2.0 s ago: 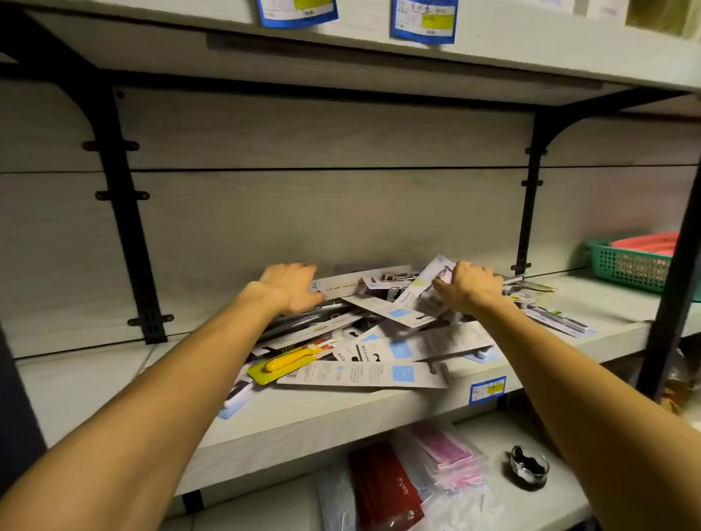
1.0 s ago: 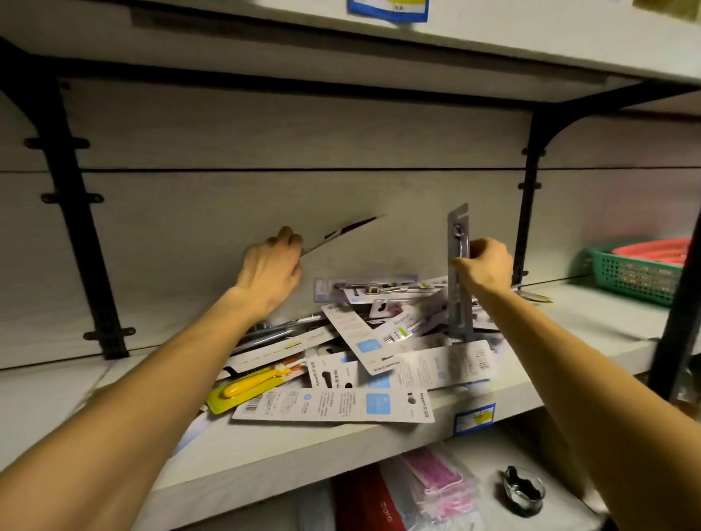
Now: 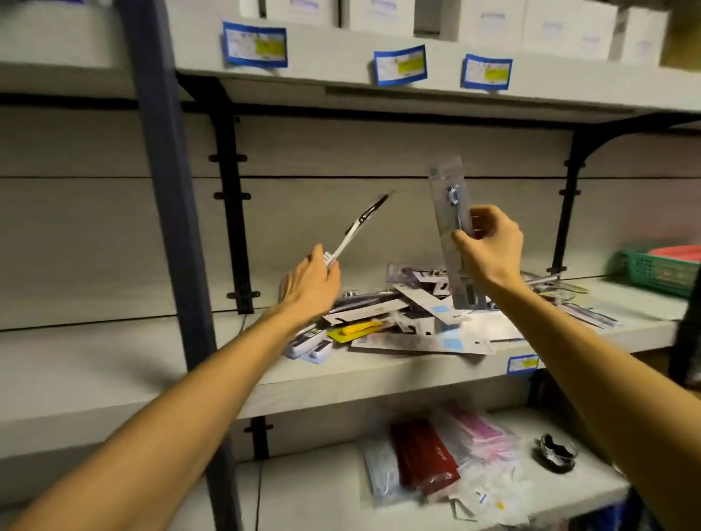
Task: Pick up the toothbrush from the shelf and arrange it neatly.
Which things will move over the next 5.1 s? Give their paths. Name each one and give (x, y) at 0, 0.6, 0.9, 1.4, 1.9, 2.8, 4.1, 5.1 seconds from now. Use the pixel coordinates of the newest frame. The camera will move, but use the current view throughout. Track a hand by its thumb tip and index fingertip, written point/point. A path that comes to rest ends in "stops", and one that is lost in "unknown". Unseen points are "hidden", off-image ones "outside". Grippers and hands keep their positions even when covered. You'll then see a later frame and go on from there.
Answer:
black-and-white toothbrush pack: (355, 229) (143, 200) outside outside outside outside stops
dark gray toothbrush pack: (458, 235) (266, 271) (44, 302) outside outside outside stops
teal fox toothbrush pack: hidden hidden hidden hidden hidden hidden (249, 332) (302, 296)
yellow fox toothbrush pack: (359, 328) (359, 328) (359, 328) (359, 328) (359, 328) (359, 328) (351, 332) (365, 303)
left hand: (333, 260)/(321, 251) (98, 302)/(108, 269) outside outside outside outside (313, 321)/(294, 306) (280, 289)/(288, 292)
right hand: (453, 235)/(458, 217) (260, 269)/(270, 242) (33, 299)/(50, 270) outside/(16, 298) outside (23, 367)/(66, 333) (339, 341)/(357, 314) (380, 313)/(372, 295)

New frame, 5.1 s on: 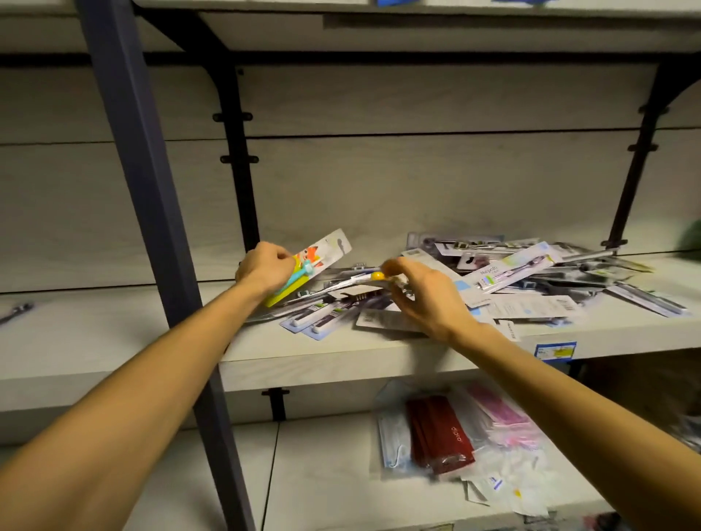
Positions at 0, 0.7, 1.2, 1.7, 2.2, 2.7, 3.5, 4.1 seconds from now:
teal fox toothbrush pack: (307, 267) (300, 259) outside outside outside outside outside hidden
yellow fox toothbrush pack: (375, 277) (382, 266) (33, 368) outside outside outside outside hidden
left hand: (286, 260)/(296, 263) (293, 277)/(300, 272) (18, 374)/(40, 354) outside outside outside outside (96, 352)/(114, 351)
right hand: (389, 289)/(381, 268) (408, 315)/(396, 269) (109, 415)/(85, 343) outside outside outside outside (108, 380)/(144, 359)

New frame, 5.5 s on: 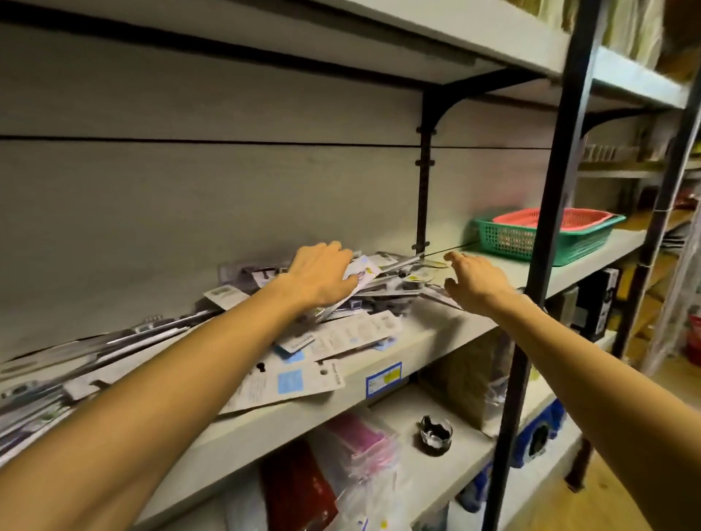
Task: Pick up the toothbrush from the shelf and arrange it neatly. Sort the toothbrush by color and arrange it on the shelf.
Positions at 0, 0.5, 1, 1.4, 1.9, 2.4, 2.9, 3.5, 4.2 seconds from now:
teal fox toothbrush pack: hidden hidden (432, 261) (432, 234) (341, 221) (194, 283) outside hidden hidden
pink-and-white kids' toothbrush pack: hidden hidden (430, 257) (439, 204) (412, 197) (294, 245) (59, 408) hidden hidden
left hand: (358, 272)/(346, 260) (440, 267)/(422, 258) (426, 261)/(415, 267) (414, 226)/(404, 243) (316, 230)/(324, 233) (186, 300)/(186, 288) outside unknown
right hand: (450, 281)/(448, 258) (445, 260)/(437, 246) (429, 256)/(432, 261) (459, 217)/(458, 225) (423, 219)/(424, 233) (322, 272)/(314, 278) (174, 447)/(166, 446) unknown

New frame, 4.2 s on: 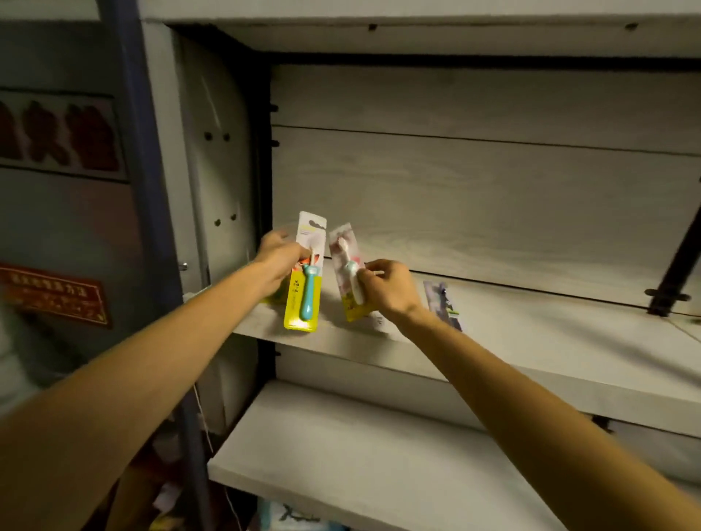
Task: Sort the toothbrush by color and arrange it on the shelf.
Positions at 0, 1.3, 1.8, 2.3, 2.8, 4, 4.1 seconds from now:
teal fox toothbrush pack: (306, 273) (306, 292) stops
pink-and-white kids' toothbrush pack: (350, 273) (328, 294) stops
left hand: (305, 258)/(298, 239) (480, 297)/(464, 277) outside outside outside outside outside
right hand: (359, 269)/(357, 272) (527, 307)/(557, 267) outside outside outside outside outside

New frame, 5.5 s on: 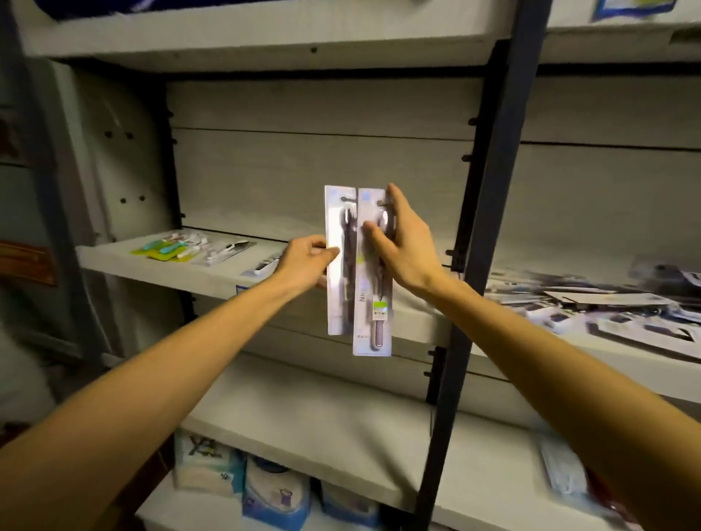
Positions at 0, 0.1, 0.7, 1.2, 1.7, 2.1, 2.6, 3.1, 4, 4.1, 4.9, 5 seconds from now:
lavender Nanpoh toothbrush pack: (342, 261) (327, 265) (335, 276) stops
lavender Nanpoh toothbrush pack: (373, 273) (369, 274) (361, 278) stops
lavender Nanpoh toothbrush pack: hidden hidden hidden hidden hidden hidden hidden outside outside outside outside (680, 300)
left hand: (334, 252)/(336, 257) (320, 252)/(324, 252) (337, 263)/(334, 256) (343, 257)/(342, 262) (389, 274)/(390, 265) (507, 341)/(496, 334) outside outside (694, 259)/(678, 254) (693, 248)/(678, 242) (661, 199)/(659, 200) (639, 210)/(632, 208)
right hand: (367, 224)/(390, 187) (363, 227)/(372, 206) (362, 255)/(380, 243) (360, 266)/(370, 264) (404, 283)/(403, 265) (606, 366)/(594, 348) outside outside outside outside outside outside

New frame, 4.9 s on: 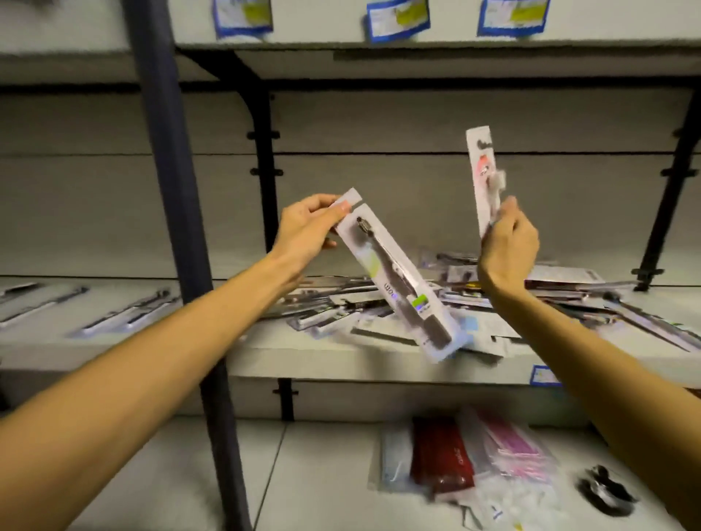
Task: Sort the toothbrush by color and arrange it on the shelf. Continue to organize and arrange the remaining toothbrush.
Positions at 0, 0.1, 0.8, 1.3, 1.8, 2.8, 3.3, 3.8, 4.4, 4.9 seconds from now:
lavender Nanpoh toothbrush pack: (118, 313) (118, 313) (118, 313) (118, 313) (118, 313) (118, 313) (118, 313) (131, 312) (145, 312) (182, 308)
lavender Nanpoh toothbrush pack: (151, 313) (151, 313) (151, 313) (151, 313) (151, 313) (151, 313) (151, 313) (158, 311) (165, 309) (203, 307)
lavender Nanpoh toothbrush pack: (399, 275) (355, 301) (46, 380) (1, 336) (75, 307) outside outside (28, 301) (94, 316) (102, 325)
pink-and-white kids' toothbrush pack: (487, 195) (443, 202) (86, 289) (111, 261) (141, 274) outside hidden hidden outside outside
left hand: (346, 205)/(349, 206) (316, 218)/(318, 217) (23, 289)/(49, 301) outside/(4, 283) (68, 268)/(82, 264) outside outside (37, 259)/(36, 259) (99, 289)/(92, 280) (124, 314)/(128, 326)
right hand: (510, 206)/(489, 236) (459, 212)/(444, 248) (67, 278)/(81, 284) (103, 248)/(107, 253) (140, 275)/(137, 269) outside (36, 268)/(40, 269) (99, 282)/(106, 280) (117, 314)/(153, 319) (160, 316)/(184, 315)

